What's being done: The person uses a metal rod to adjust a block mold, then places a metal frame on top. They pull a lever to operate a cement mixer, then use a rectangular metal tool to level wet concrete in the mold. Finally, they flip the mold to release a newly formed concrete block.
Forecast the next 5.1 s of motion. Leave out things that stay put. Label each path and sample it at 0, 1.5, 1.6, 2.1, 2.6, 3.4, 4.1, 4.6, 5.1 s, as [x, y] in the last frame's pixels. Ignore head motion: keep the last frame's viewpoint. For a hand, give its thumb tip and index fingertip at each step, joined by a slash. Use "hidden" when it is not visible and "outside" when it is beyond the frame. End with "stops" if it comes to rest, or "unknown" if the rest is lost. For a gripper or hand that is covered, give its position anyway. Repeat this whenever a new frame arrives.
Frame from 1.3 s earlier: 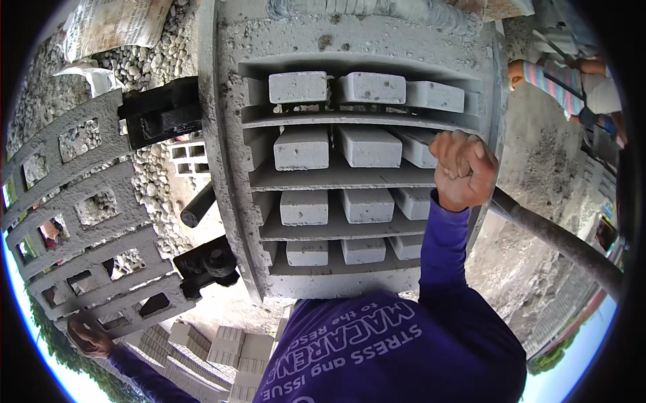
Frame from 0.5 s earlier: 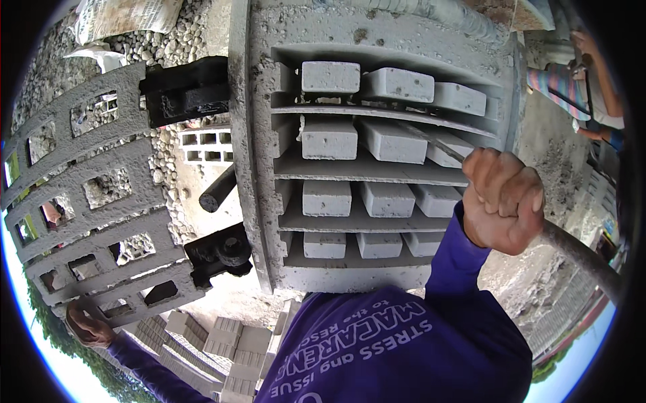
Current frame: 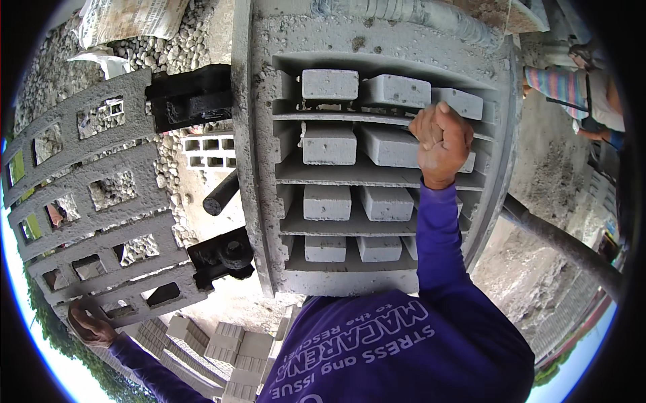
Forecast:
long flat metal rod: [408, 127] [327, 131] [338, 139] [324, 127] [439, 154] [390, 103] [374, 100] [475, 113] [430, 111]
left hand: [74, 311]/[76, 303] [78, 318]/[81, 308] [87, 320]/[83, 312] [79, 316]/[81, 306] [79, 313]/[81, 305] [80, 323]/[81, 314] [82, 319]/[83, 312] [81, 317]/[81, 309] [77, 314]/[77, 307]
right hand: [456, 113]/[448, 142] [398, 126]/[396, 158] [443, 149]/[426, 184] [389, 114]/[387, 144] [615, 223]/[583, 241] [500, 101]/[468, 144] [506, 98]/[476, 148] [587, 105]/[570, 151] [481, 111]/[473, 142]

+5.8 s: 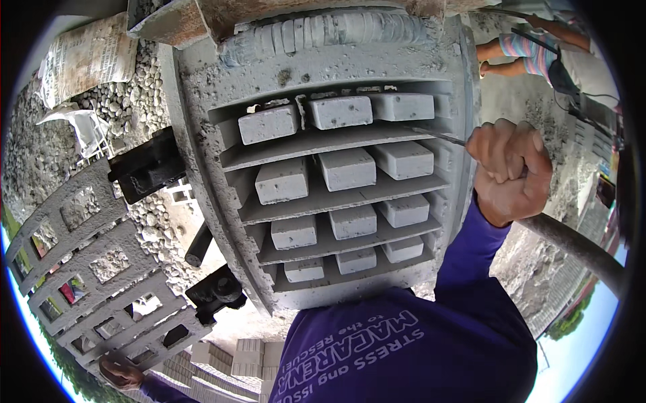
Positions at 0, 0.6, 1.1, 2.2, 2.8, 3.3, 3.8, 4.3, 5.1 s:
long flat metal rod: [446, 138] [445, 140] [499, 140] [467, 121] [498, 113] [469, 99] [432, 84] [424, 97] [379, 84]
right hand: [490, 125]/[482, 157] [524, 136]/[507, 167] [614, 170]/[584, 205] [535, 124]/[525, 149] unknown

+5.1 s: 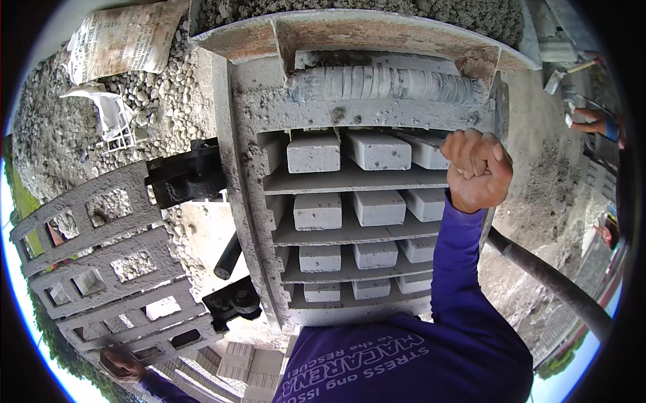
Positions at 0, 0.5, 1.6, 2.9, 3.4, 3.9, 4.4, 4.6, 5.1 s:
long flat metal rod: [426, 142] [421, 150] [369, 135] [304, 141] [358, 131] [390, 135] [390, 147] [427, 171] [435, 234]
right hand: [507, 159]/[486, 181] [503, 169]/[476, 188] [456, 141]/[438, 172] [392, 149]/[384, 174] [404, 110]/[404, 142] [474, 119]/[457, 158] [451, 122]/[442, 158] [557, 182]/[517, 214] [596, 271]/[551, 292]

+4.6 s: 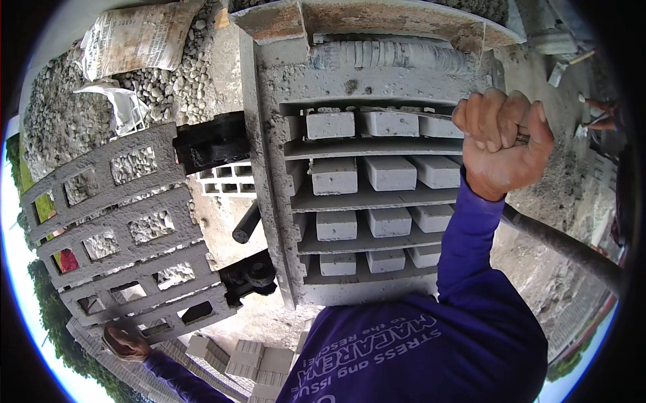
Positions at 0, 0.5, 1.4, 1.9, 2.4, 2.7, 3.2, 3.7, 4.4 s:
long flat metal rod: [429, 115] [443, 173] [463, 270] [415, 272] outside outside outside outside outside
left hand: [109, 326]/[106, 318] [108, 328]/[110, 317] [98, 324]/[95, 303] [310, 303]/[313, 301] [302, 317]/[305, 313] [280, 324]/[284, 319] [291, 340]/[295, 335] [291, 340]/[293, 336] [280, 336]/[282, 331]
right hand: [543, 111]/[515, 148] [601, 187]/[563, 219] [514, 317]/[499, 308] [420, 304]/[417, 302] [497, 402]/[469, 391] outside outside outside outside/[245, 384]

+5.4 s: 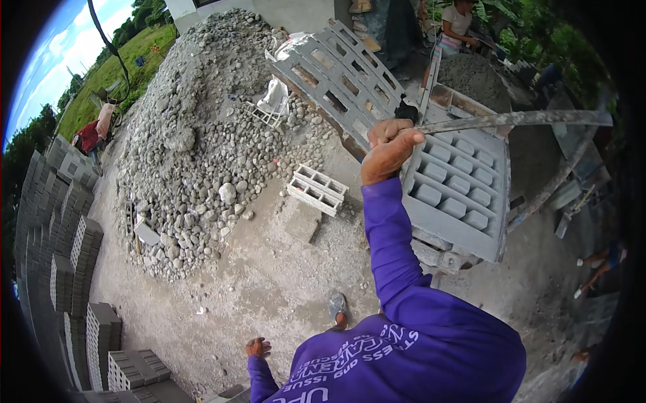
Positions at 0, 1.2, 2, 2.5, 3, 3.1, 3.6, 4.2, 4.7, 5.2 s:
long flat metal rod: [500, 120] [370, 267] hidden hidden hidden hidden hidden hidden hidden hidden
left hand: [260, 335]/[264, 335] [269, 336]/[273, 337] [328, 282]/[327, 283] [367, 318]/[363, 319] [429, 315]/[424, 316] [430, 319]/[425, 319] [432, 316]/[429, 319] [474, 291]/[470, 292] [439, 332]/[439, 334] [450, 375]/[447, 376]
right hand: [407, 134]/[382, 146] [374, 282]/[371, 293] [415, 351]/[409, 355] [436, 382]/[429, 383] outside outside [479, 376]/[471, 378] [516, 339]/[511, 343] [531, 296]/[528, 299] [513, 311]/[513, 315]

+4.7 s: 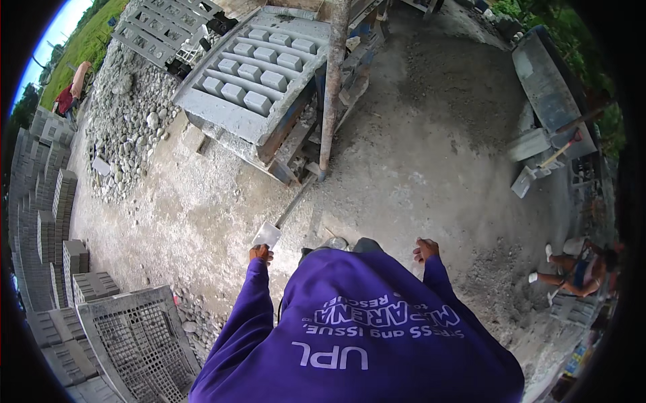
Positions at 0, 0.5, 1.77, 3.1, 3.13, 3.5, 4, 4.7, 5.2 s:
bundle of thin metal frames: hidden hidden hidden [184, 117] [180, 119] [193, 184] [262, 261] [406, 368] [325, 180]
left hand: [266, 245]/[268, 248] [277, 304]/[278, 306] [201, 291]/[205, 292] [149, 217]/[155, 222] [149, 216]/[155, 220] [145, 201]/[149, 204] [162, 183]/[166, 186] [156, 178]/[158, 182] [152, 170]/[155, 173]
right hand: [417, 239]/[415, 244] [391, 254]/[393, 260] [208, 186]/[213, 189] [187, 125]/[191, 128] [184, 128]/[187, 131] [196, 180]/[197, 184] [275, 216]/[275, 222] [406, 373]/[407, 368] [312, 183]/[310, 184]

